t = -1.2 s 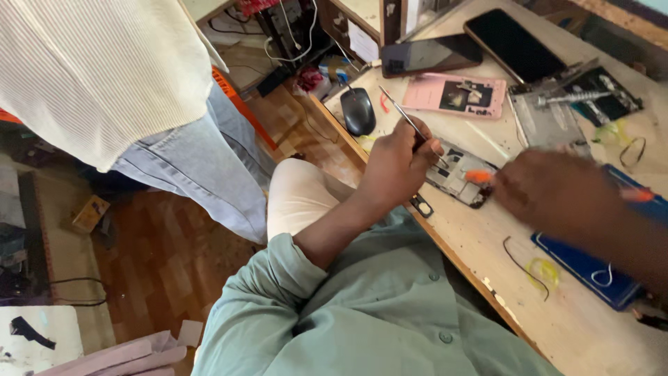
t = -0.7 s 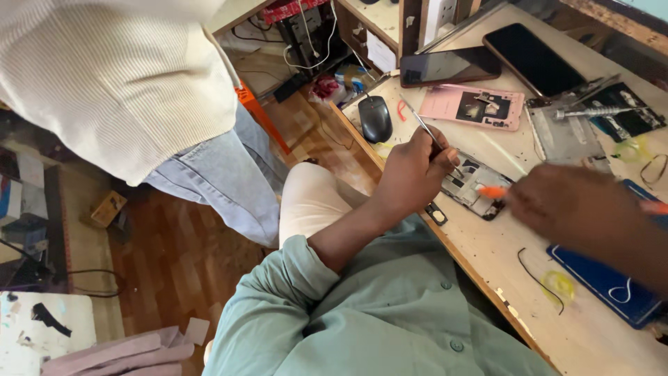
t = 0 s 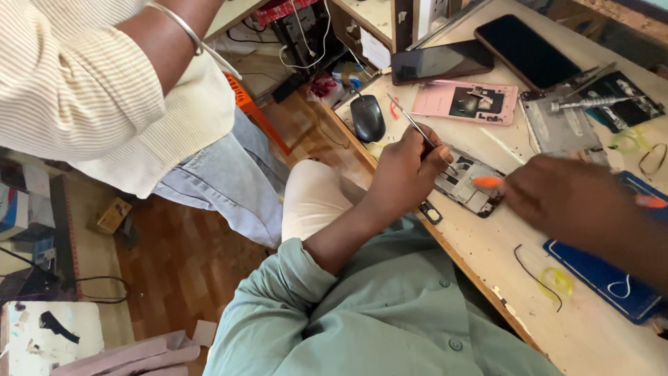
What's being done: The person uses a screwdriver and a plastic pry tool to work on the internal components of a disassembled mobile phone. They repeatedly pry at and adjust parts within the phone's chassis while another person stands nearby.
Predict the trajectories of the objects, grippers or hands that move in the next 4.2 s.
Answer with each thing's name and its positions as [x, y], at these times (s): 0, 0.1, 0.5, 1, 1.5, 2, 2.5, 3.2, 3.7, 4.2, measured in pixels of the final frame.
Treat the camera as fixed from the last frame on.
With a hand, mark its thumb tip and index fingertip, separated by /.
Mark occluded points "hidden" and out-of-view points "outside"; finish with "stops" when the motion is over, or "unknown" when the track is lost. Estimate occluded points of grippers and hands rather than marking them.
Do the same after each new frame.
orange toothbrush-like tool: [490, 182] [499, 168] [488, 184] [484, 188] [491, 174] [479, 189] [483, 181] [472, 192] [492, 165] [474, 201]
right hand: [499, 198]/[513, 187] [511, 187]/[528, 187] [507, 202]/[514, 190] [495, 202]/[505, 188] [503, 194]/[514, 181] [496, 203]/[506, 193] [494, 200]/[504, 185] [490, 207]/[498, 198] [502, 189]/[518, 190] [501, 212]/[505, 206]

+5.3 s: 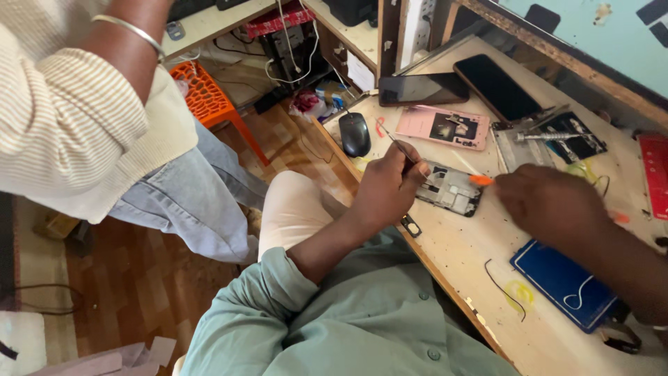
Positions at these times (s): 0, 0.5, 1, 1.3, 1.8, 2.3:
orange toothbrush-like tool: [483, 180] [480, 183] [464, 190] [460, 197] [469, 187] [466, 192]
gray phone chassis: [448, 189] [452, 180] [460, 177] [459, 178] [458, 183] [458, 185]
right hand: [501, 199]/[498, 191] [500, 199]/[492, 188] [490, 201]/[478, 189] [479, 208]/[470, 190] [482, 196]/[478, 187] [480, 204]/[476, 196]

